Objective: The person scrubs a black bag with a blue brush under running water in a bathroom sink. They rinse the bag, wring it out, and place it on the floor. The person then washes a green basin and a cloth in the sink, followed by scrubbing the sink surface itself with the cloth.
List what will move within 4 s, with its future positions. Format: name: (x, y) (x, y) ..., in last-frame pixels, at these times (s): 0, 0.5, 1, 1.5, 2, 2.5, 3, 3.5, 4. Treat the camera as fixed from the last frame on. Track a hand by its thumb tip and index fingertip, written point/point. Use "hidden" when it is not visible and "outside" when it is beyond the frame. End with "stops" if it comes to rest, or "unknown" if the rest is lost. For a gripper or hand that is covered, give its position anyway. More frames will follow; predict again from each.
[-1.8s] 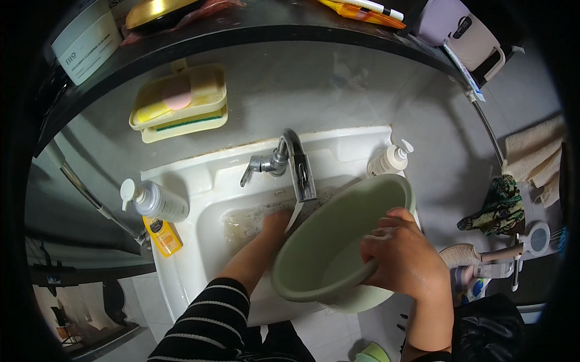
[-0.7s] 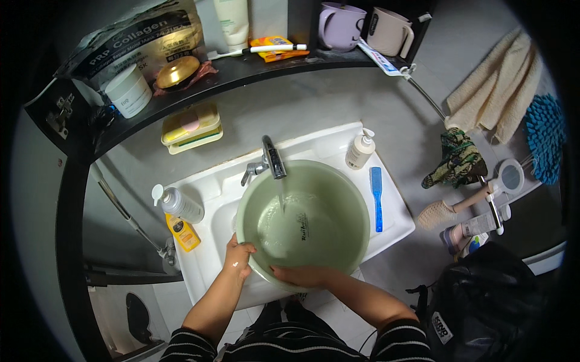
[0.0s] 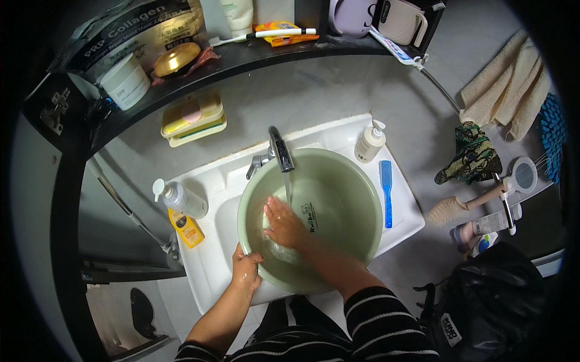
green plastic basin: (310, 220) (327, 223) (294, 223) (330, 224) (334, 227) (340, 201) (317, 216) (283, 233) (286, 233)
left hand: (263, 259)/(258, 239) (275, 257)/(272, 235) (245, 254)/(244, 234) (291, 266)/(279, 233) (302, 249)/(296, 251) (300, 209)/(311, 210) (264, 229)/(280, 227) (234, 249)/(250, 245) (233, 243)/(248, 241)
right hand: (266, 234)/(262, 211) (270, 214)/(283, 204) (354, 226)/(358, 203) (373, 212)/(374, 178) (334, 202)/(349, 170) (344, 235)/(351, 205) (310, 247)/(302, 218) (293, 205)/(303, 187) (285, 197)/(292, 178)

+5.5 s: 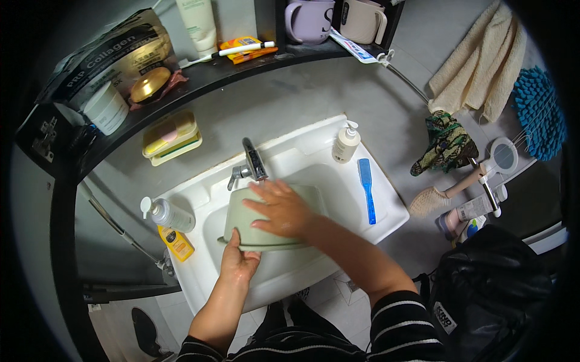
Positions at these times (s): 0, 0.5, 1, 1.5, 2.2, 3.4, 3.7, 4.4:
green plastic basin: (270, 220) (282, 207) (271, 227) (289, 225) (306, 231) (301, 228) (306, 230) (327, 223)
left hand: (234, 228)/(242, 224) (267, 184)/(269, 184) (216, 247)/(222, 244) (240, 255)/(240, 251) (231, 227)/(253, 233) (253, 257)/(259, 252) (258, 263)/(262, 257) (275, 211)/(269, 203)
right hand: (256, 227)/(249, 200) (282, 203)/(281, 186) (316, 246)/(312, 211) (308, 238)/(294, 226) (269, 278)/(265, 275) (347, 248)/(346, 242) (353, 252)/(353, 242) (377, 246)/(374, 232)

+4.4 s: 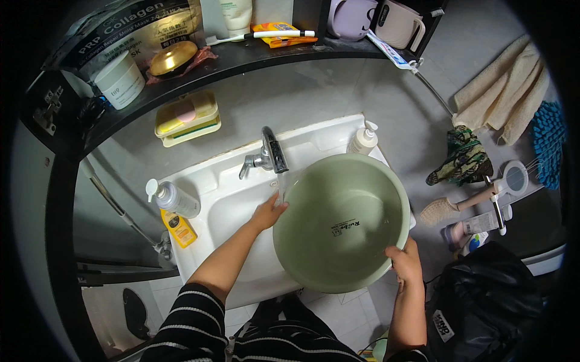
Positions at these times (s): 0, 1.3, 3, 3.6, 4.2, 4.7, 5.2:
green plastic basin: (341, 223) (324, 209) stops
yellow bottle with white cap: (179, 228) (179, 228) (176, 223) (168, 259) (189, 250) (188, 254) (192, 256)
left hand: (286, 205)/(280, 195) (263, 230)/(247, 213) (186, 237)/(166, 228) (182, 259)/(163, 253) (201, 250)/(179, 243) (198, 253)/(175, 246) (231, 280)/(216, 270)
right hand: (387, 251)/(386, 236) (365, 228)/(365, 225) (204, 246)/(203, 227) (203, 300)/(196, 275) (248, 301)/(247, 281) (352, 248)/(365, 236) (308, 279)/(308, 269)

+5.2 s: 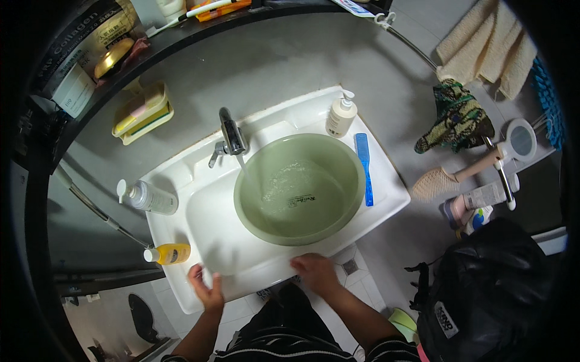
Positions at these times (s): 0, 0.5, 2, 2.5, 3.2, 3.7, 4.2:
white cloth with red and yellow pattern: hidden hidden (486, 256) (486, 267) (289, 183) (281, 185) (275, 185)
black backpack: (488, 290) (488, 290) (484, 350) (490, 347) (487, 276) stops
left hand: (215, 275)/(198, 265) (220, 194)/(225, 195) (430, 276)/(439, 257) (465, 276)/(475, 276) (277, 186)/(269, 179) (256, 194)/(250, 195) (252, 186)/(255, 194)
right hand: (293, 269)/(293, 257) (253, 264)/(251, 252) (467, 331)/(461, 310) (467, 324)/(460, 306) (329, 206)/(342, 186) (284, 208)/(277, 202) (292, 192)/(294, 185)

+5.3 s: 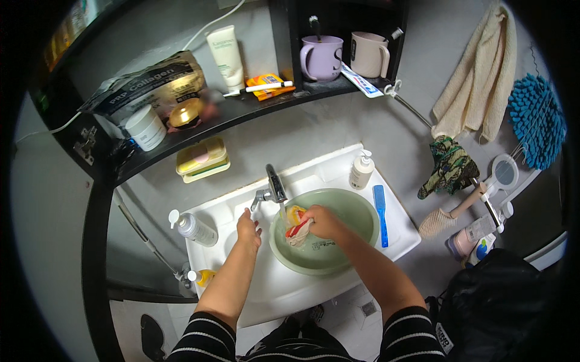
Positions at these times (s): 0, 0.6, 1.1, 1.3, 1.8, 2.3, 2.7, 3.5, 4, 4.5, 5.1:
white cloth with red and yellow pattern: (296, 225) (266, 177) (313, 213) (319, 227) (309, 229) (270, 175) (277, 175) (312, 236) (259, 179) (271, 185) (306, 226)
left hand: (247, 207)/(249, 211) (275, 197)/(276, 189) (265, 203)/(263, 201) (276, 214)/(272, 206) (272, 215)/(265, 206) (265, 198)/(272, 194) (282, 204)/(275, 190) (274, 218)/(269, 214) (263, 182)/(251, 168) (279, 190)/(270, 177) (261, 212)/(246, 206)
right hand: (309, 225)/(303, 221) (270, 176)/(264, 168) (317, 209)/(315, 205) (323, 224)/(322, 219) (313, 233)/(308, 225) (280, 186)/(276, 166) (265, 167)/(265, 168) (316, 238)/(309, 235) (294, 193)/(290, 168) (287, 184)/(276, 166) (307, 231)/(307, 219)

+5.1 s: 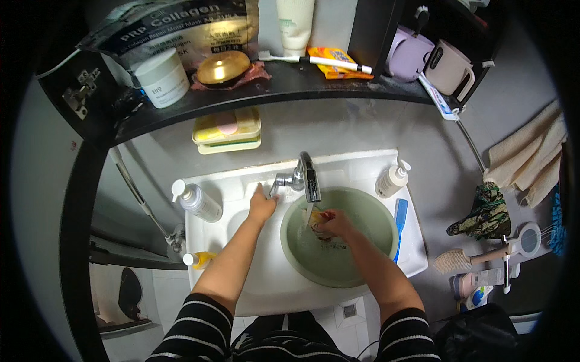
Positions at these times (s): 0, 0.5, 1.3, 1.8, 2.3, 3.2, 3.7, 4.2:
white cloth with red and yellow pattern: (320, 224) (314, 224) (286, 193) (282, 197) (296, 174) (273, 191) (287, 178) (304, 209)
chrome faucet: (304, 176) (301, 173) (305, 174) (305, 174) (305, 174) (305, 174) (301, 177) (290, 177)
left hand: (275, 197)/(260, 186) (281, 203)/(267, 186) (279, 203)/(275, 192) (285, 194)/(276, 186) (291, 175)/(291, 164) (298, 189)/(297, 188) (290, 175)/(288, 172) (297, 195)/(294, 189)
right hand: (318, 227)/(321, 213) (313, 227)/(313, 216) (287, 186)/(297, 180) (287, 216)/(287, 198) (311, 180)/(310, 161) (305, 179)/(300, 168) (312, 187)/(310, 177) (303, 181)/(307, 179)

